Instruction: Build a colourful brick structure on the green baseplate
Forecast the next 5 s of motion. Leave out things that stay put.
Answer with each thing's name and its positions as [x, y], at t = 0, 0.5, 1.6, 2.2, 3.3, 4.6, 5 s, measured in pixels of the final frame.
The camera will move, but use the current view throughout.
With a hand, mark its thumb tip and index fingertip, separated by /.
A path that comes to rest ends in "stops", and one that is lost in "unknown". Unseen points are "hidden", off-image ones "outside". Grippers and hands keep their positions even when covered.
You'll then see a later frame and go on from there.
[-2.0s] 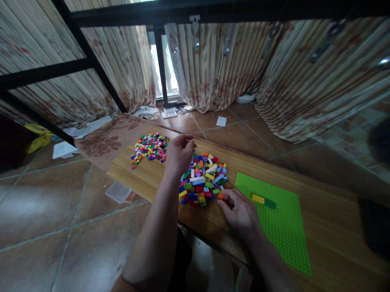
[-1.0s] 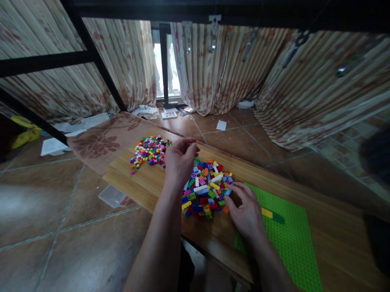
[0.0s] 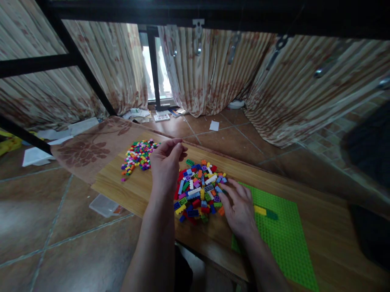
light blue-grey brick: [218, 189] [217, 190] [255, 207] [260, 220] [254, 216] stops
left hand: [184, 145]/[184, 142] [182, 145]/[182, 142] [240, 186]/[244, 193] [250, 212]/[255, 213] [250, 212]/[254, 214] [249, 215]/[250, 206] [249, 215]/[252, 210]
right hand: [220, 194]/[219, 186] [219, 194]/[216, 187] [263, 210]/[258, 206] [270, 231]/[267, 220] [263, 227]/[264, 221] [261, 218]/[259, 221] [260, 218]/[260, 221]

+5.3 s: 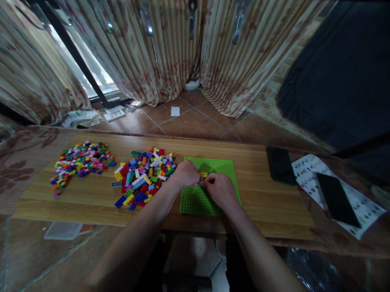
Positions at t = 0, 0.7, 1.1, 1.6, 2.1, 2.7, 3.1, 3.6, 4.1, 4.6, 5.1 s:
long white brick: [176, 184] [176, 184] [176, 184] [176, 184] [174, 184] [176, 184] [197, 175] [212, 180] stops
right hand: [203, 182]/[204, 186] [212, 177]/[209, 179] [202, 183]/[198, 185] [161, 209]/[157, 215] [175, 189]/[172, 189] [178, 187]/[177, 187] [201, 178]/[200, 178] [218, 182]/[216, 185] [218, 178]/[216, 182] [215, 177]/[213, 182] [220, 176]/[220, 178]

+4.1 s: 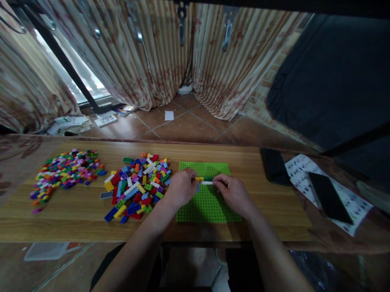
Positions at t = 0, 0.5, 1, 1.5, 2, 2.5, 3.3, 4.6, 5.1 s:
orange brick: [166, 196] [166, 196] [166, 196] [166, 196] [166, 196] [167, 196] [168, 197] [198, 196] [197, 195]
left hand: [195, 181]/[198, 181] [198, 181]/[197, 179] [198, 181]/[197, 179] [197, 181]/[196, 179] [198, 181]/[196, 178] [182, 169]/[187, 170] [125, 142]/[129, 142] [186, 176]/[189, 180] [188, 184]/[191, 183]
right hand: [215, 182]/[212, 186] [212, 182]/[209, 186] [216, 180]/[216, 182] [212, 181]/[214, 183] [212, 180]/[215, 183] [219, 170]/[218, 177] [169, 200]/[167, 197] [200, 199]/[198, 199] [199, 201]/[197, 199]

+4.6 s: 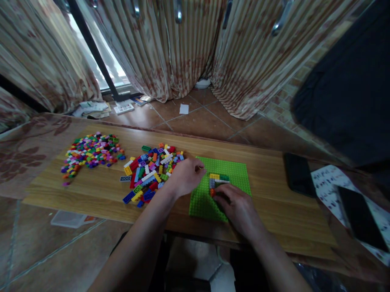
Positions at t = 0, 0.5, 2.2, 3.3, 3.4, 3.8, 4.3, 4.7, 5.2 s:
left hand: [204, 170]/[205, 175] [204, 179]/[207, 178] unknown
right hand: [216, 196]/[213, 195] [214, 197]/[212, 195] [216, 195]/[215, 194] [216, 191]/[213, 191] [217, 190]/[214, 190] [216, 191]/[214, 192] [216, 191]/[214, 194] [216, 191]/[214, 191] [248, 174]/[242, 173]

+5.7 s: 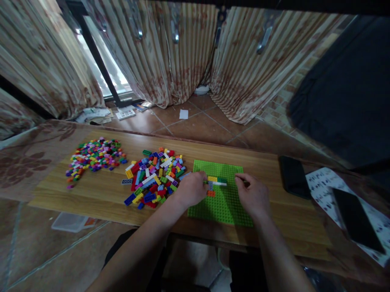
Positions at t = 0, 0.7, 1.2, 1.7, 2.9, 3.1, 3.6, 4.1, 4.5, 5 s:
lime green brick: hidden hidden [174, 189] hidden [219, 189] stops
left hand: [206, 185]/[206, 183] [204, 157]/[207, 162] [241, 177]/[246, 184] [207, 156]/[212, 162] [206, 183]/[206, 180] [206, 183]/[206, 181] [206, 185]/[206, 182] [210, 188]/[206, 178] [214, 190]/[205, 178] [213, 191]/[206, 175]
right hand: [237, 178]/[234, 177] [220, 175]/[216, 172] [177, 192]/[173, 189] [190, 186]/[184, 182] [223, 188]/[220, 188] [220, 194]/[215, 186] [226, 199]/[216, 192] [222, 197]/[214, 185] [221, 197]/[213, 185] [220, 196]/[211, 188]

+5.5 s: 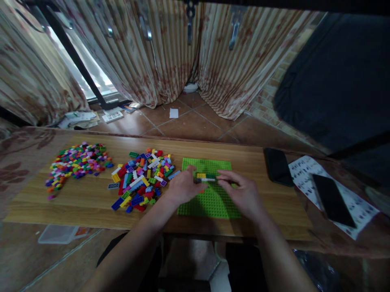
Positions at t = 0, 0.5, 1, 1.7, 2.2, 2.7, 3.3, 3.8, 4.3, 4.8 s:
red brick: hidden hidden hidden [153, 194] [149, 189] [172, 179] [204, 166] [223, 182] [219, 185] [208, 181]
small light blue brick: hidden hidden hidden hidden [145, 191] [168, 178] [198, 162] [195, 159] [196, 159] [192, 162]
left hand: [203, 185]/[195, 171] [193, 161]/[190, 156] [190, 159]/[194, 153] [218, 184]/[230, 168] [216, 182]/[227, 169] [189, 158]/[191, 149] [196, 166]/[203, 164] [197, 163]/[200, 164] [196, 164]/[201, 161] [192, 164]/[197, 159]
right hand: [219, 181]/[216, 172] [238, 162]/[236, 160] [221, 161]/[220, 158] [157, 195]/[152, 192] [153, 191]/[148, 188] unknown

